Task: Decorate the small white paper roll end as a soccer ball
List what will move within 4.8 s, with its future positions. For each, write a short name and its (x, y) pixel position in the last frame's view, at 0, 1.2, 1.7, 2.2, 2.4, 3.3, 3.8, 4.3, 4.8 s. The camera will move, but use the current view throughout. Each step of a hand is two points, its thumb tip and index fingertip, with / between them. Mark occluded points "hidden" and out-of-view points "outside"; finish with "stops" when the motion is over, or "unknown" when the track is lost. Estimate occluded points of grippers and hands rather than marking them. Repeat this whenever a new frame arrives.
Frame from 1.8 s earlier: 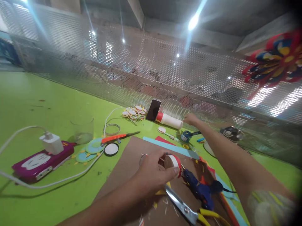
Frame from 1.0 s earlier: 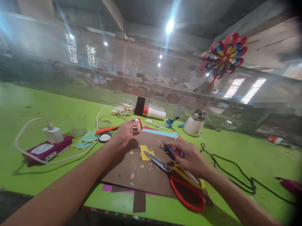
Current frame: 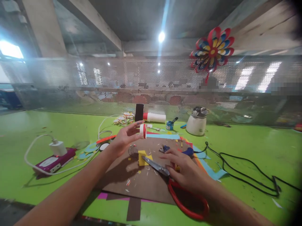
small white paper roll end with red rim: (143, 131) hidden (130, 126) (129, 129) (133, 125) (129, 124) stops
large scissors with red and yellow handles: (169, 175) (171, 174) (174, 174) (179, 151) (158, 146) (156, 152) stops
right hand: (168, 166)/(157, 159) (184, 184)/(178, 180) (187, 191)/(173, 170) (170, 161)/(169, 147) (142, 148)/(149, 144) (148, 160)/(147, 151) (149, 161)/(148, 150) (150, 159)/(149, 150) (156, 156)/(152, 147)

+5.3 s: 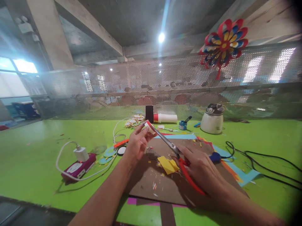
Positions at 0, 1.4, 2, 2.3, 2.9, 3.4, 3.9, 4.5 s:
right hand: (179, 162)/(173, 151) (182, 160)/(174, 154) (183, 159)/(174, 150) (183, 160)/(173, 150) (181, 164)/(173, 154) (183, 163)/(177, 160) (183, 159)/(175, 154) (182, 164)/(176, 158)

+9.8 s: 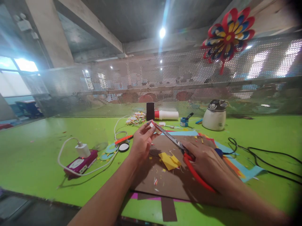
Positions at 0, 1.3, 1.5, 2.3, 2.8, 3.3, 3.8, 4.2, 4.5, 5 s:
large scissors with red and yellow handles: (184, 150) (189, 143) (187, 145) (185, 150) (184, 150) (183, 151) (182, 151) (185, 148) stops
left hand: (157, 126)/(154, 122) (158, 127)/(154, 120) (160, 127)/(156, 120) (160, 128)/(153, 120) (163, 131)/(155, 120) (156, 125)/(152, 121) (153, 124)/(152, 123) (153, 124)/(151, 121) (153, 124)/(150, 121) (158, 127)/(152, 119)
right hand: (187, 155)/(180, 156) (190, 149)/(182, 141) (189, 153)/(178, 143) (185, 157)/(175, 147) (185, 157)/(173, 146) (182, 156)/(174, 147) (183, 157)/(173, 147) (184, 154)/(176, 148) (183, 157)/(175, 150) (182, 154)/(175, 146)

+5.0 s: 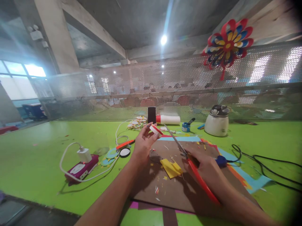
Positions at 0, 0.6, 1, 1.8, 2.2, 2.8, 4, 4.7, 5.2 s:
small white paper roll end with red rim: (156, 131) (158, 132) (154, 131) (152, 136) (151, 137) (158, 138) (158, 135) (154, 133) (149, 132)
large scissors with red and yellow handles: (186, 155) (185, 159) (184, 158) (184, 154) (184, 149) (178, 150) (188, 153) (187, 156) (184, 163)
left hand: (159, 133)/(154, 125) (163, 136)/(157, 125) (155, 130)/(155, 126) (149, 128)/(152, 132) (148, 130)/(151, 133) (153, 129)/(159, 133) (158, 132)/(158, 128) (155, 129)/(156, 131) (143, 126)/(154, 131)
right hand: (184, 161)/(176, 153) (185, 164)/(174, 153) (185, 164)/(176, 158) (183, 159)/(179, 146) (187, 156)/(183, 143) (180, 160)/(178, 144) (181, 158)/(177, 149) (180, 161)/(176, 151) (178, 165)/(173, 157)

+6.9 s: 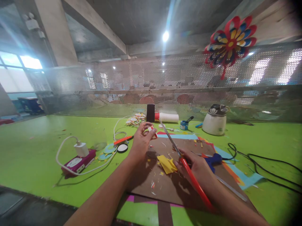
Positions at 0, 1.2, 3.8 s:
small white paper roll end with red rim: (151, 131) (149, 130) (143, 127)
large scissors with red and yellow handles: (180, 156) (180, 156) (174, 169)
left hand: (158, 128)/(152, 127) (144, 120)/(148, 124) (139, 122)/(148, 118)
right hand: (175, 159)/(171, 150) (175, 160)/(171, 150) (170, 170)/(164, 161)

